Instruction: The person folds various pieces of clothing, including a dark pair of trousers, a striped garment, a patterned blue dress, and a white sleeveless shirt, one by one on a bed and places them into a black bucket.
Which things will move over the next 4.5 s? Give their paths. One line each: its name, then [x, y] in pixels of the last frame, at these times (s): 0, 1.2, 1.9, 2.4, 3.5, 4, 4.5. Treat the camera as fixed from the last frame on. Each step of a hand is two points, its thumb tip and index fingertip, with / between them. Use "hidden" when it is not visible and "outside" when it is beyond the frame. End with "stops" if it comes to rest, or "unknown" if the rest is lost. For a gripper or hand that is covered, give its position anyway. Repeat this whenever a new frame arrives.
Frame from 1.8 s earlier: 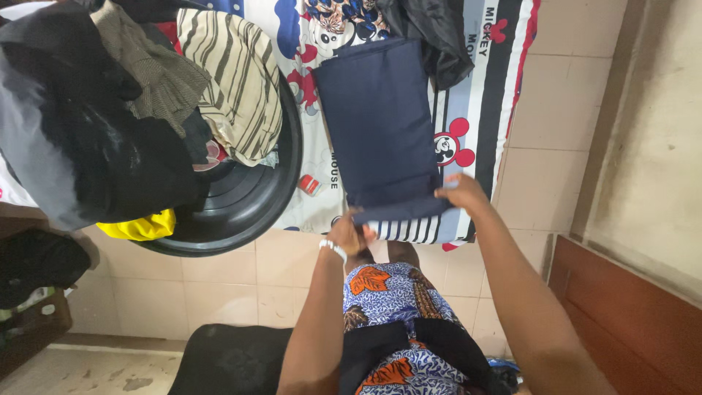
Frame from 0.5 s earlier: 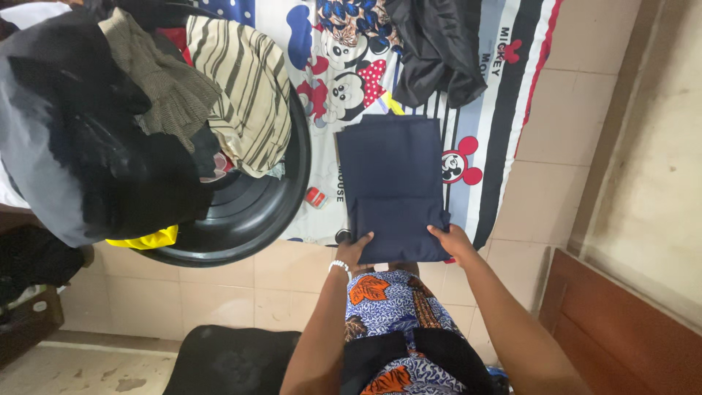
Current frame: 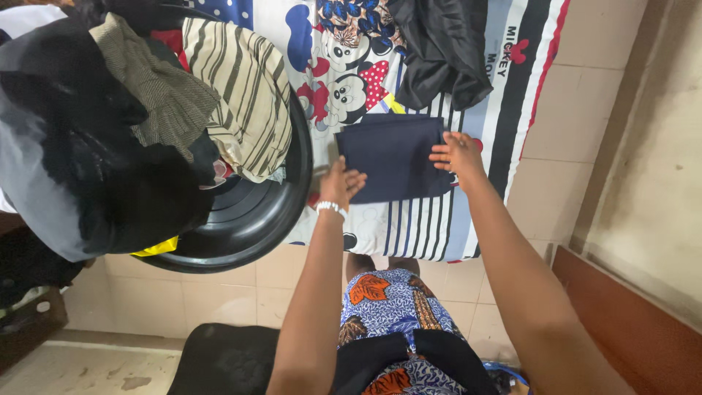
dark navy trousers: [395, 160] [399, 175] [381, 230] [588, 387] outside outside hidden
left hand: [344, 164]/[348, 168] [384, 184]/[364, 158] [355, 244]/[360, 218] outside/[533, 341] unknown
right hand: [442, 140]/[445, 142] [406, 205]/[408, 206] [438, 246]/[417, 238] outside/[625, 344] unknown

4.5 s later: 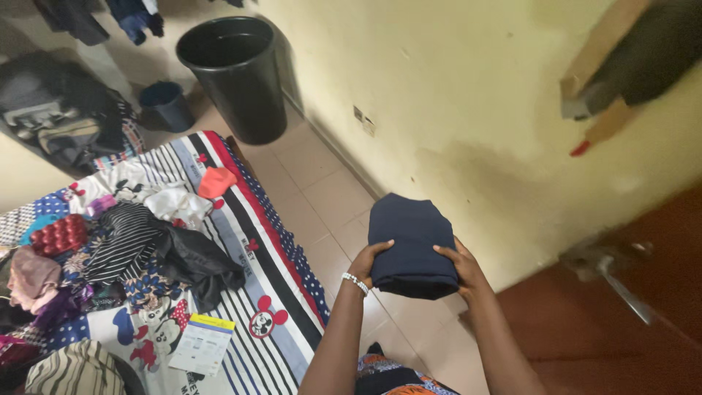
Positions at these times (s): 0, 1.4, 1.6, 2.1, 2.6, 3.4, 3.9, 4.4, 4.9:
dark navy trousers: [411, 246] [334, 93] [321, 88] [291, 42] [270, 14] outside outside outside outside
left hand: [392, 240]/[400, 240] [316, 89]/[318, 95] [303, 82]/[307, 89] [271, 34]/[277, 46] [252, 8]/[256, 20] outside outside outside outside
right hand: [435, 246]/[433, 231] [350, 78]/[346, 75] [337, 71]/[332, 69] [302, 23]/[299, 24] outside outside outside outside outside

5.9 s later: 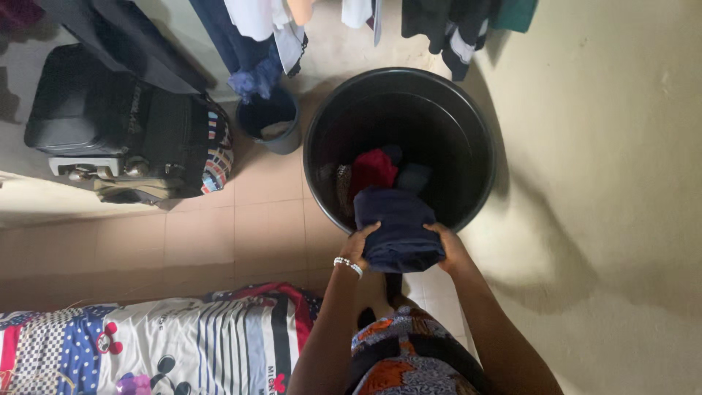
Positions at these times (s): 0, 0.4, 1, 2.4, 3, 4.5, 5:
dark navy trousers: [397, 230] [398, 200] [393, 183] hidden hidden hidden hidden
left hand: [377, 224]/[379, 225] [379, 195]/[381, 199] [366, 194]/[359, 193] [307, 357]/[303, 347] outside outside outside
right hand: [427, 226]/[419, 224] [428, 199]/[420, 196] [430, 188]/[426, 187] [307, 354]/[301, 356] outside outside outside

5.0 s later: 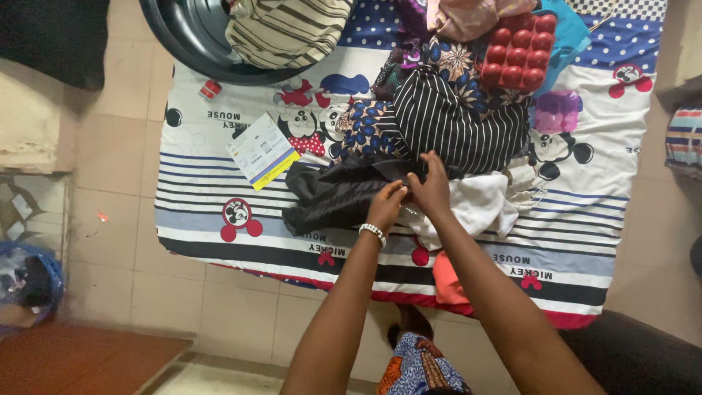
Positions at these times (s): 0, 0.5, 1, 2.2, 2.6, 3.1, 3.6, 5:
black garment with thin white stripes: [458, 123] [470, 112] [502, 85] [364, 149] [363, 154] [355, 148] [357, 158] [368, 174]
left hand: [403, 192]/[402, 184] [378, 191]/[379, 186] [359, 190]/[366, 186] [255, 204]/[252, 190] [295, 197]/[268, 166] [298, 178]/[294, 141] [313, 233]/[317, 216] [273, 203]/[265, 162]
right hand: [411, 176]/[423, 155] [459, 137]/[461, 129] [518, 113]/[528, 85] [382, 218]/[392, 204] [389, 217]/[394, 184] [441, 212]/[446, 207] [316, 143]/[329, 124] [329, 241]/[326, 226]

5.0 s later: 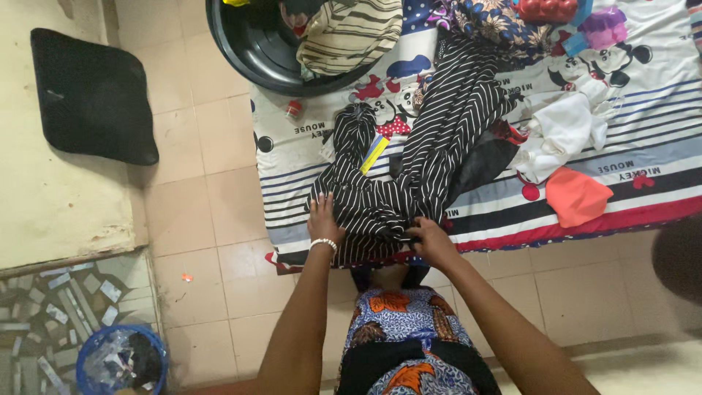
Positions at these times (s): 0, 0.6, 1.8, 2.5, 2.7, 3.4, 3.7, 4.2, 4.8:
black garment with thin white stripes: [415, 176] [427, 182] [429, 178] [462, 162] [499, 153] outside [617, 82] outside outside
left hand: [343, 230]/[323, 194] [370, 230]/[369, 213] [329, 215]/[347, 196] [389, 150]/[396, 134] [473, 51]/[484, 33] outside outside [647, 6]/outside [665, 132]/outside
right hand: [416, 246]/[407, 233] [424, 243]/[428, 223] [413, 243]/[418, 233] [495, 209]/[510, 195] [636, 167]/[674, 149] unknown

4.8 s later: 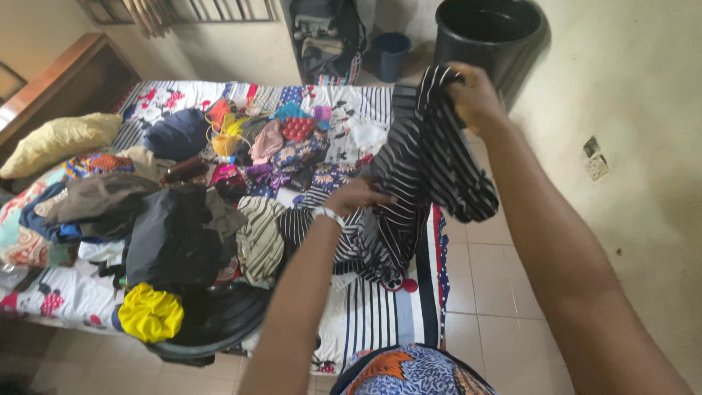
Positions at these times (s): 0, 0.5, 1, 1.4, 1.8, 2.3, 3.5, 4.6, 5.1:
black garment with thin white stripes: [411, 181] [386, 173] [379, 186] [365, 201] [356, 186] [345, 271] [356, 349] [362, 337] [358, 325]
left hand: [388, 199]/[386, 176] [340, 134]/[330, 140] [351, 123]/[358, 139] [363, 138]/[364, 134] [355, 122]/[361, 112] [326, 165]/[325, 154] [340, 360]/[322, 361] [356, 315]/[356, 307] [353, 275]/[354, 265]
right hand: [446, 85]/[440, 69] [477, 83]/[471, 76] [412, 113]/[413, 124] [407, 157]/[392, 134] [389, 225]/[374, 210] [376, 380]/[383, 369] outside [409, 312]/[406, 295] [376, 348]/[377, 339]

